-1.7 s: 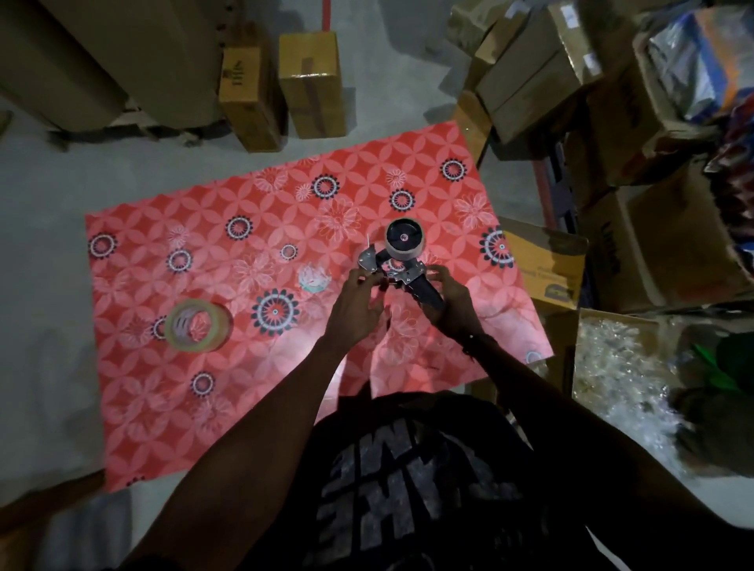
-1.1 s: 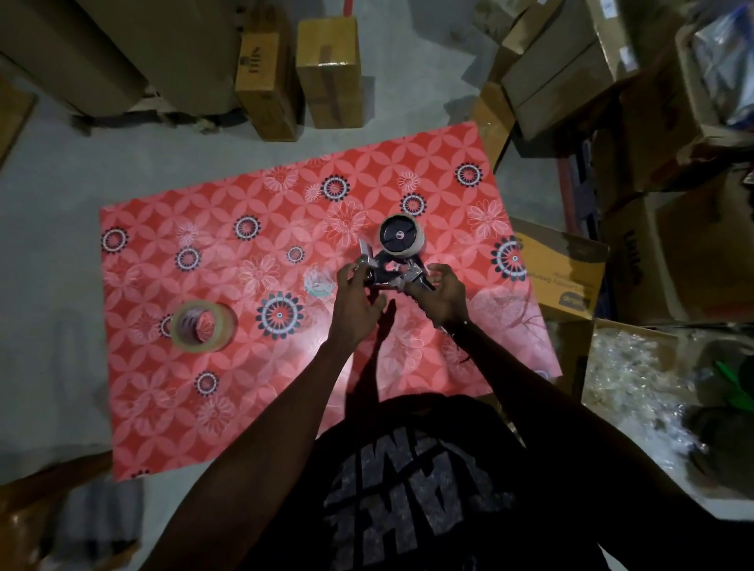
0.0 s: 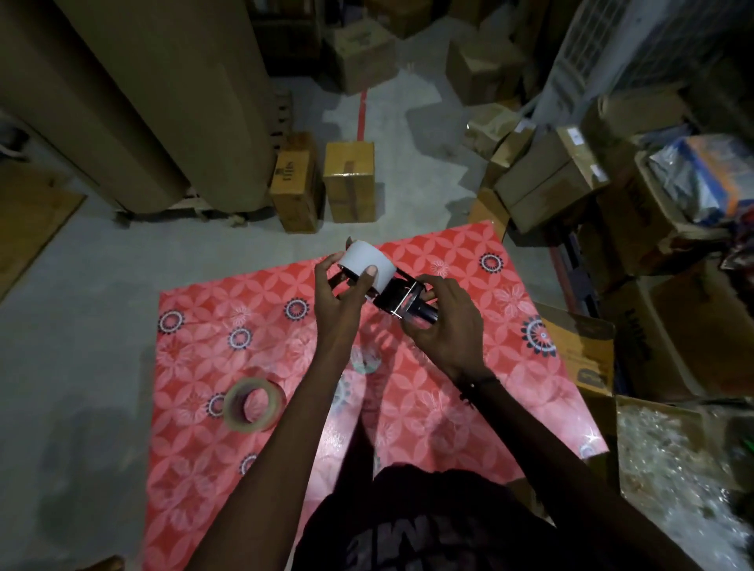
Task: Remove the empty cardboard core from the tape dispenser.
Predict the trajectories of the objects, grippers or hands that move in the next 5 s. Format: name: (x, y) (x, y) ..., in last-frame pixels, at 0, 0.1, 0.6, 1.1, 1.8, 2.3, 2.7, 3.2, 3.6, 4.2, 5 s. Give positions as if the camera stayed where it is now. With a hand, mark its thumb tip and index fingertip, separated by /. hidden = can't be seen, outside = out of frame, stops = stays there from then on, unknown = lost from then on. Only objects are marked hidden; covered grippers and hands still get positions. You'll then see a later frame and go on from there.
black handheld tape dispenser: (398, 294) (390, 286) (381, 277) (378, 268) (382, 261) (384, 267) (388, 281) (394, 295) (394, 301) (408, 362) (426, 390)
empty cardboard tape core: (368, 266) (358, 259) (340, 255) (336, 247) (341, 228) (351, 225) (359, 233) (377, 241) (382, 261) (402, 334) (421, 359)
left hand: (370, 271)/(345, 257) (360, 268)/(335, 253) (342, 267)/(315, 245) (338, 266)/(306, 240) (340, 241)/(309, 216) (343, 241)/(313, 212) (370, 258)/(327, 216) (341, 286)/(330, 255) (356, 299)/(331, 278) (394, 391)/(372, 351) (393, 377)/(379, 364)
right hand: (406, 318)/(416, 282) (402, 314)/(413, 274) (404, 289)/(413, 267) (400, 280)/(410, 261) (404, 271)/(413, 252) (415, 271)/(419, 258) (420, 277)/(421, 266) (420, 300)/(423, 284) (425, 324)/(427, 285) (429, 384)/(433, 354) (444, 374)/(459, 360)

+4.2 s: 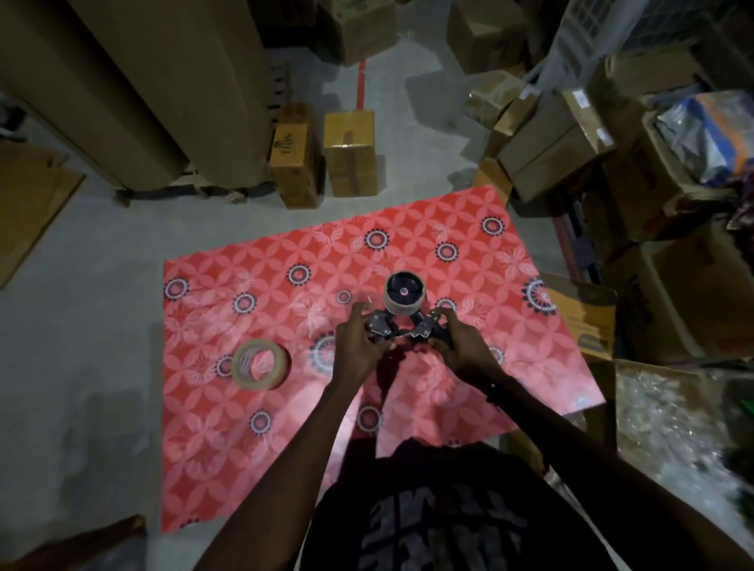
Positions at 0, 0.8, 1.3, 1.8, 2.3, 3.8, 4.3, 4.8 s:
black handheld tape dispenser: (410, 321) (428, 350) (423, 350) (423, 350) (423, 350) (422, 355) (425, 351) (422, 347)
empty cardboard tape core: (404, 293) (424, 319) (420, 316) (420, 316) (421, 313) (418, 316) (419, 309) (422, 299)
left hand: (397, 348)/(374, 310) (395, 336)/(382, 324) (412, 319)/(408, 311) (410, 316)/(403, 306) (428, 334)/(407, 302) (429, 336)/(404, 305) (432, 327)/(406, 299) (431, 315)/(401, 280)
right hand: (431, 341)/(434, 312) (446, 333)/(460, 320) (429, 318)/(433, 309) (429, 318)/(434, 303) (436, 352)/(451, 338) (443, 356)/(444, 350) (440, 352)/(439, 340) (449, 320)/(457, 283)

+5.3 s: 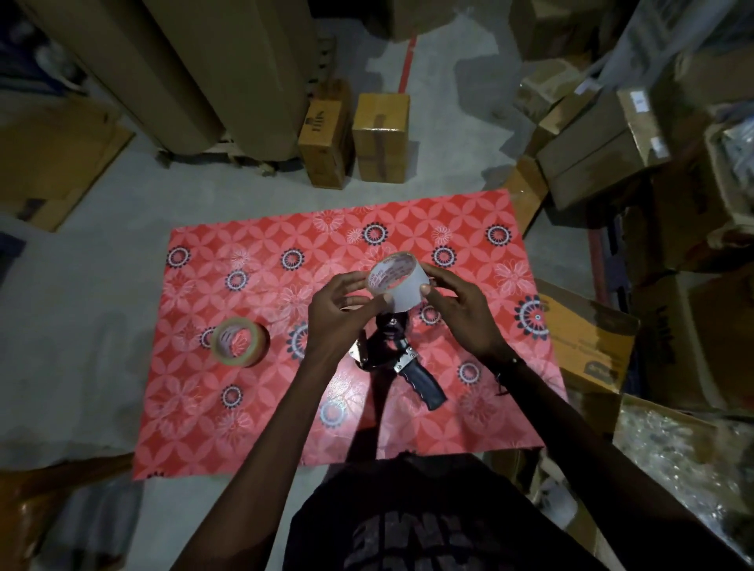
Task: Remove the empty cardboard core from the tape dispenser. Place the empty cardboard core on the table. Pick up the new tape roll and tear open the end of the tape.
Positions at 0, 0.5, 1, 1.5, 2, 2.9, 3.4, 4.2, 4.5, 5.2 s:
empty cardboard tape core: (398, 283) (395, 272) (295, 279) (224, 276) (222, 285) (233, 292) stops
roll of clear packing tape: (238, 341) (238, 341) (238, 341) (238, 341) (238, 341) (232, 344) (208, 291) (342, 223) (362, 214) (315, 186)
left hand: (390, 297)/(367, 277) (368, 279)/(364, 267) (257, 294)/(256, 270) (190, 300)/(191, 275) (198, 307)/(205, 290) (202, 357)/(211, 337) (180, 308)/(174, 279) (308, 210)/(304, 185) (343, 213)/(328, 175) (283, 200)/(278, 178)
right hand: (425, 286)/(421, 265) (424, 257)/(411, 262) (312, 264)/(318, 269) (228, 278)/(236, 257) (227, 289)/(231, 276) (243, 346)/(260, 333) (236, 300)/(216, 277) (349, 228)/(349, 206) (378, 241)/(373, 182) (323, 237)/(331, 134)

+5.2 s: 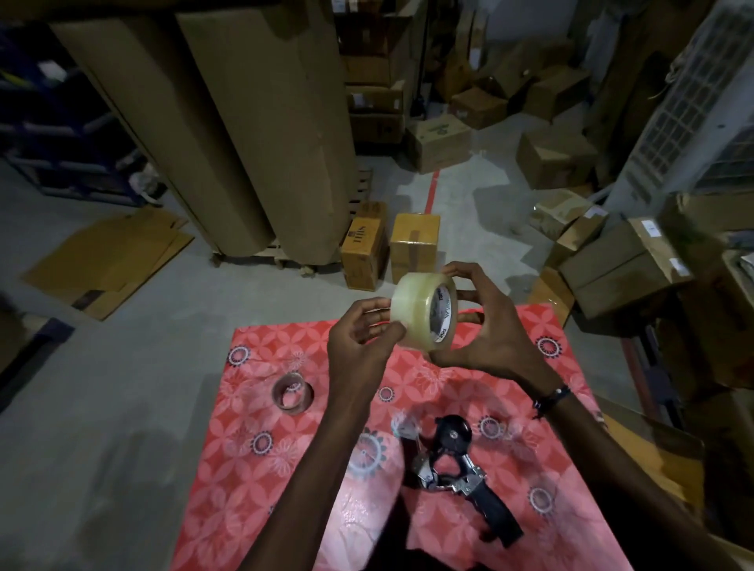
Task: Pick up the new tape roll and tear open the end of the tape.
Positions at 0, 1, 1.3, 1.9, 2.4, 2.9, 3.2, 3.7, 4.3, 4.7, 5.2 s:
roll of clear packing tape: (424, 312) (395, 319) (402, 322) (400, 321) (404, 324) (405, 328) (402, 331) (402, 335) (400, 341) (411, 358) (410, 371)
left hand: (401, 325)/(395, 305) (379, 328)/(371, 311) (379, 337)/(375, 323) (377, 334)/(369, 323) (380, 313)/(372, 328) (391, 329)/(397, 309) (384, 324)/(370, 315) (384, 331)/(372, 313) (377, 325)/(369, 320) (376, 339)/(378, 336) (362, 351)/(366, 353)
right hand: (429, 356)/(442, 273) (389, 358)/(411, 290) (390, 360)/(415, 291) (391, 366)/(419, 285) (406, 370)/(419, 296) (407, 367)/(418, 295) (404, 373)/(414, 303) (410, 380)/(412, 314) (411, 385)/(411, 319) (426, 395)/(417, 309) (399, 419)/(397, 323)

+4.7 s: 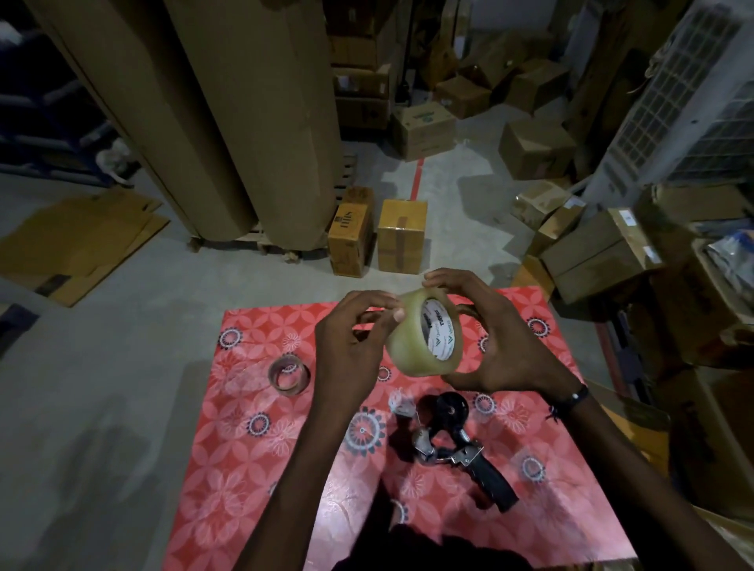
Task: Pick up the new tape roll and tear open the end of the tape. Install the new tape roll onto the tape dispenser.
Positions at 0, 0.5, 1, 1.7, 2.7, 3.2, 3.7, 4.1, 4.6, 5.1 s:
roll of clear packing tape: (424, 332) (420, 345) (417, 347) (452, 377) (457, 403) stops
left hand: (396, 310)/(399, 307) (380, 323)/(384, 325) (369, 325)/(378, 338) (399, 360)/(403, 364) (416, 385)/(419, 386) (416, 391)/(418, 391) (434, 417)/(419, 400) (443, 419)/(432, 403) stops
right hand: (443, 366)/(435, 281) (419, 388)/(413, 296) (420, 385)/(413, 300) (449, 418)/(449, 336) unknown

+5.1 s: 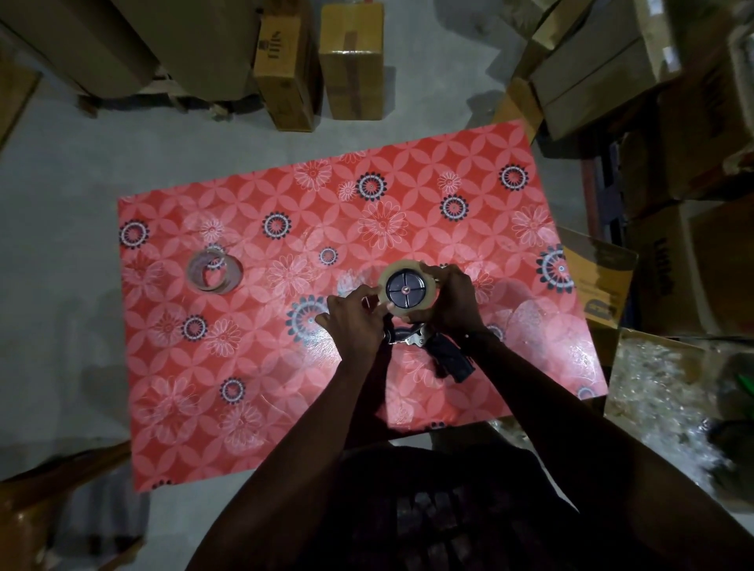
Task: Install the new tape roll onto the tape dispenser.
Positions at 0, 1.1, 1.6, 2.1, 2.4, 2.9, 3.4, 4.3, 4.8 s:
roll of clear packing tape: (408, 288) (408, 288) (407, 288) (408, 290) (405, 289) (406, 285) (406, 287) (426, 291) (425, 291)
left hand: (396, 300)/(376, 290) (401, 315)/(382, 278) (397, 312)/(382, 278) (399, 311)/(383, 276) (382, 321)/(360, 296) (380, 315)/(365, 296) (372, 297)/(373, 281) (393, 343)/(383, 324) (398, 343)/(384, 330)
right hand: (399, 321)/(413, 277) (407, 311)/(413, 277) (409, 311)/(419, 279) (400, 318)/(416, 274) (395, 317)/(422, 268) (416, 327)/(420, 269) (399, 322)/(425, 268) (398, 349)/(427, 316) (407, 347)/(421, 322)

